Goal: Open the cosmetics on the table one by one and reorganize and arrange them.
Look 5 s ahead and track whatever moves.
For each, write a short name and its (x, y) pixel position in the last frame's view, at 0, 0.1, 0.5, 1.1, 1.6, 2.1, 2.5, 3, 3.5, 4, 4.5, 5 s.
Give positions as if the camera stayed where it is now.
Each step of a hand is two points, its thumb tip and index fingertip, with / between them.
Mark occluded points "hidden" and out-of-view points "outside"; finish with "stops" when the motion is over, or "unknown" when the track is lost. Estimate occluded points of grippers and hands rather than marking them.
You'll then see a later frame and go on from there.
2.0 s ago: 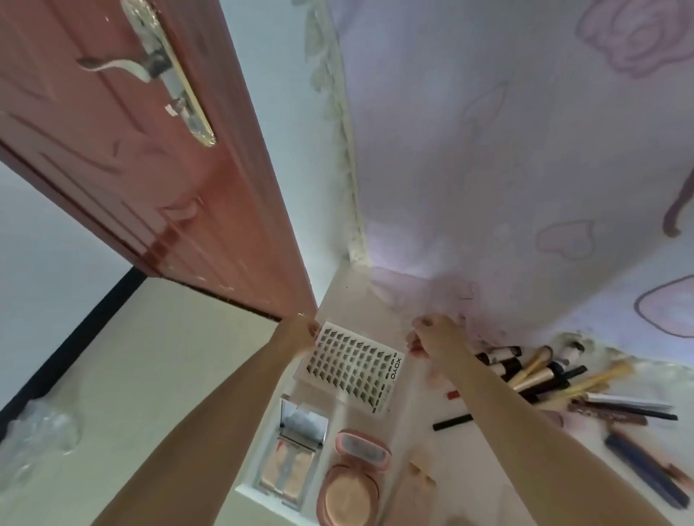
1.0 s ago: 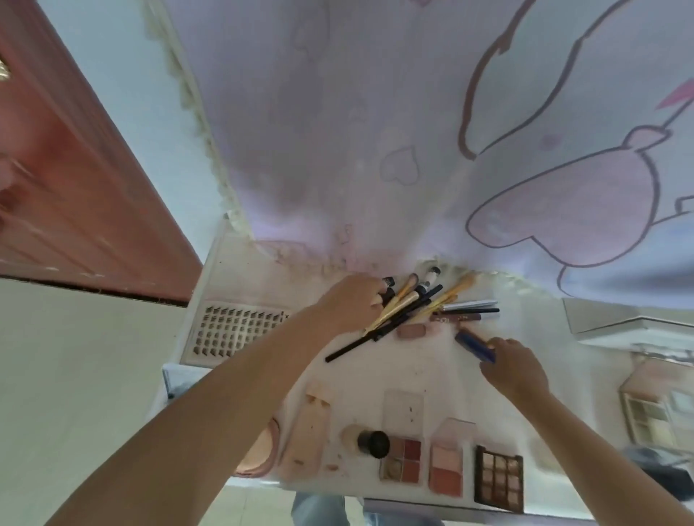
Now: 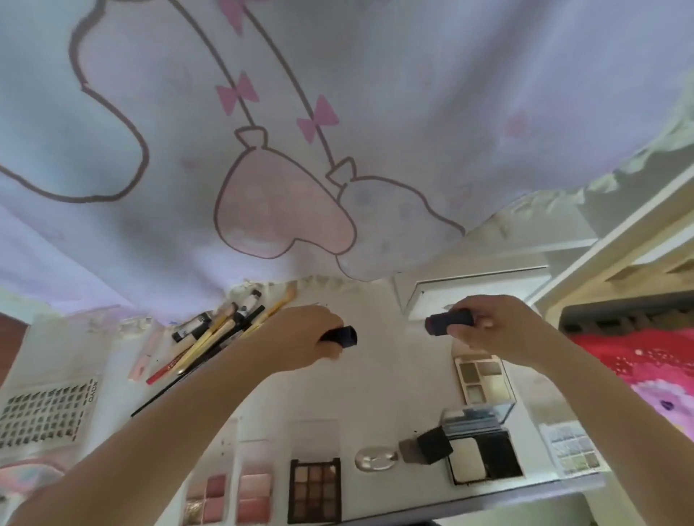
navy blue lipstick: (447, 321) (443, 324) (422, 338) (412, 347) (430, 341) (427, 337) stops
peach tube with brown cap: (299, 344) (299, 344) (299, 344) (299, 344) (299, 344) (299, 344) (299, 344) (303, 346) (303, 330) (367, 308) (349, 286) (352, 281)
left hand: (349, 340)/(333, 340) (372, 340)/(357, 341) (400, 345)/(400, 338) (407, 348)/(407, 347) (417, 336)/(415, 338) (422, 331)/(418, 316) (419, 326)/(420, 299) (277, 365)/(269, 351) (295, 343)/(287, 332) (366, 311)/(352, 342) (343, 284)/(326, 316) (348, 277)/(336, 291)
right hand: (443, 327)/(445, 325) (439, 330)/(438, 328) (435, 346)/(433, 336) (420, 354)/(411, 339) (434, 396)/(434, 386) (431, 389)/(432, 381) (429, 386)/(433, 382) (317, 358)/(319, 345) (306, 311)/(320, 332) (375, 267)/(369, 276) (358, 254)/(349, 269) (377, 249)/(368, 262)

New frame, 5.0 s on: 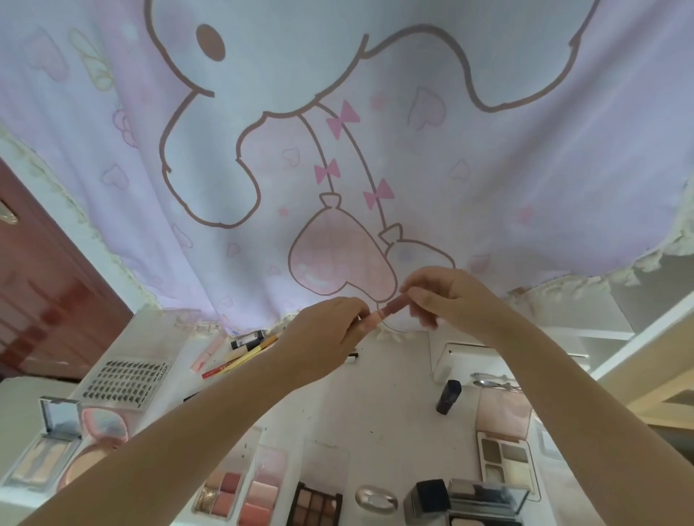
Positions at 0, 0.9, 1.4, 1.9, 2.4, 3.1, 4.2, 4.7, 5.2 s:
peach tube with brown cap: (381, 314) (381, 349) (365, 383) (377, 370) (384, 370) stops
brown cosmetic pen with silver cap: (322, 361) (322, 361) (322, 361) (322, 361) (322, 361) (310, 350) (282, 276) (275, 288) (280, 290)
left hand: (376, 308)/(367, 320) (377, 350)/(368, 364) (360, 397)/(356, 411) (379, 372)/(369, 381) (305, 365)/(304, 360) (299, 347)/(303, 330) (258, 278)/(263, 280) (253, 294)/(254, 297) (258, 298)/(257, 303)
right hand: (404, 292)/(394, 300) (397, 316)/(391, 308) (394, 452)/(378, 403) (391, 454)/(379, 404) (340, 367)/(340, 356) (319, 338)/(315, 346) (293, 274)/(286, 248) (295, 269)/(288, 298) (301, 295)/(285, 275)

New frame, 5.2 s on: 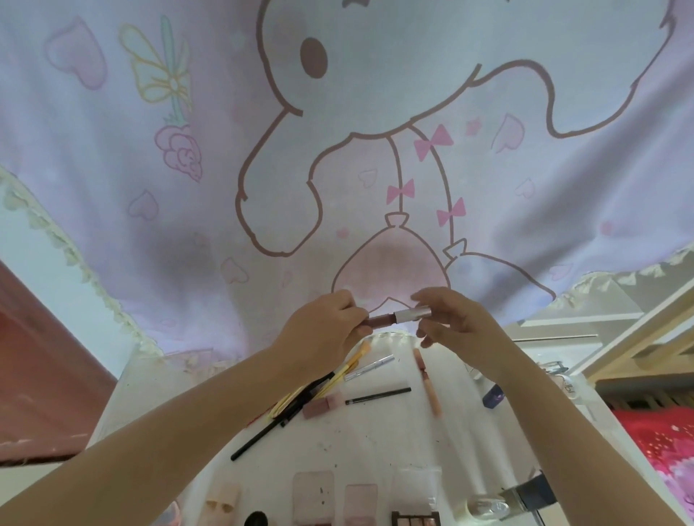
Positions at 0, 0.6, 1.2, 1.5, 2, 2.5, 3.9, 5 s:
brown cosmetic pen with silver cap: (387, 319) (383, 384) (420, 388) (425, 382) (430, 385) stops
thin black eyeliner pencil: (378, 396) (378, 396) (378, 396) (378, 396) (392, 392) (453, 379) (443, 366) (471, 383)
left hand: (370, 332)/(361, 336) (388, 372)/(376, 392) (422, 385)/(421, 393) (421, 378)/(422, 389) (366, 397)/(367, 394) (431, 375)/(430, 371) (400, 371)/(405, 395) (442, 399)/(441, 401)
right hand: (416, 322)/(408, 304) (437, 386)/(437, 389) (466, 438)/(453, 425) (475, 443)/(448, 419) (472, 439)/(441, 412) (458, 368)/(452, 378) (561, 327)/(564, 338) (484, 358)/(485, 361)

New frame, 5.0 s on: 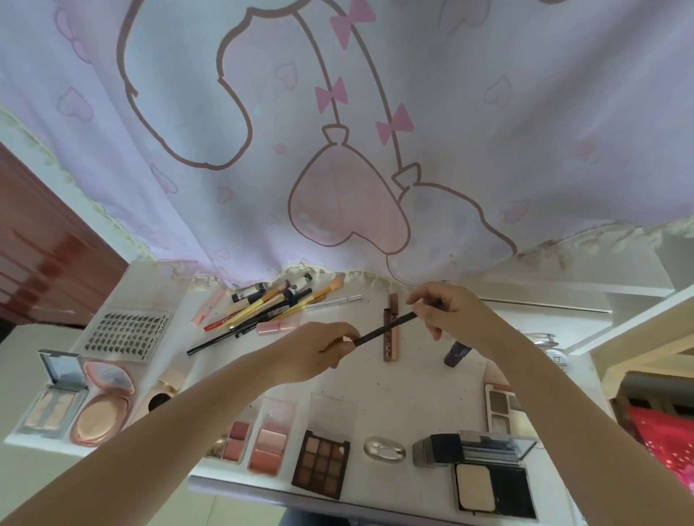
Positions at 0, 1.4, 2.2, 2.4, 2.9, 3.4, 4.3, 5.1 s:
white and silver makeup pen: (332, 303) (338, 302) (383, 306) (392, 312) (378, 307) (375, 294) (380, 296) (347, 311)
left hand: (353, 339)/(359, 342) (317, 310)/(322, 297) (362, 305)/(358, 308) (375, 312)/(359, 322) (369, 307)/(354, 313) (367, 292)/(346, 302) (355, 285)/(344, 313) (337, 321)/(335, 334)
right hand: (410, 306)/(402, 308) (392, 399)/(403, 340) (430, 325)/(405, 314) (405, 282)/(410, 309) (395, 278)/(400, 304) (392, 278)/(400, 300) (389, 290)/(381, 270) (392, 371)/(400, 356)

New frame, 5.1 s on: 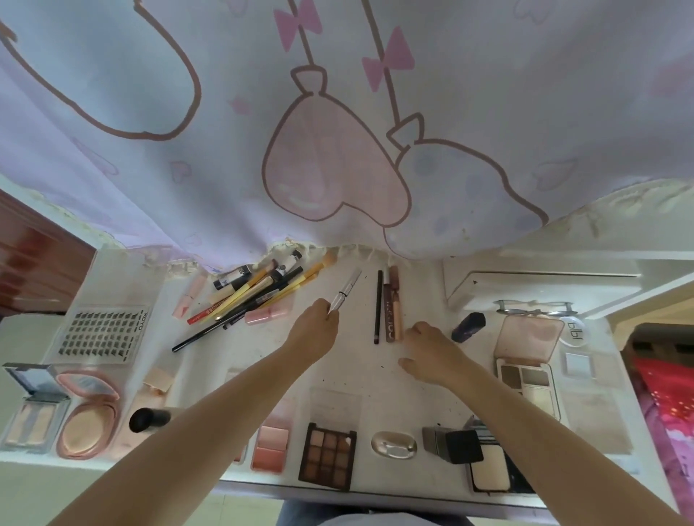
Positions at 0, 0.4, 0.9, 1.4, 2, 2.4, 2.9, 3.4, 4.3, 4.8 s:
white and silver makeup pen: (343, 294) (350, 293) (354, 306) stops
chunky pink lip gloss tube: (268, 312) (268, 312) (268, 312) (291, 313) (335, 313) (313, 299) (294, 247) (246, 219) (276, 206) (276, 229)
left hand: (332, 306)/(332, 321) (343, 304)/(338, 315) (352, 312)/(346, 304) (282, 313)/(286, 305) (350, 287)/(333, 312) (311, 260)/(317, 303) (273, 229)/(277, 248) (243, 210)/(228, 229) (259, 196)/(275, 222) (266, 213)/(271, 237)
right hand: (397, 353)/(403, 335) (404, 375)/(401, 334) (401, 374)/(400, 328) (408, 373)/(402, 327) (372, 283)/(358, 289) (352, 276)/(329, 293) (343, 238)/(317, 236) (234, 232)/(225, 193) (316, 163)/(309, 175) (303, 209)/(293, 198)

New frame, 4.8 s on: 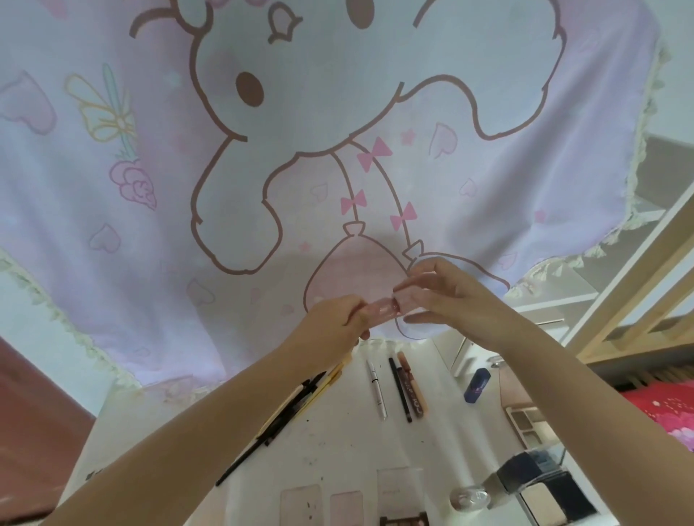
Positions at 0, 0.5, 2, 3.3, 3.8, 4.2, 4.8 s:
chunky pink lip gloss tube: (390, 307) (388, 309) (415, 329) (487, 400) (484, 405) (484, 397) (484, 397)
left hand: (378, 300)/(376, 317) (374, 304)/(376, 326) (410, 339)/(413, 346) (360, 436)/(351, 400) (358, 438)/(352, 400) (319, 403)/(318, 393) (288, 407)/(295, 403)
right hand: (404, 293)/(402, 287) (397, 307)/(391, 291) (424, 326)/(413, 308) (483, 404)/(491, 404) (480, 410)/(499, 395) (412, 387)/(416, 380) (374, 431)/(374, 430)

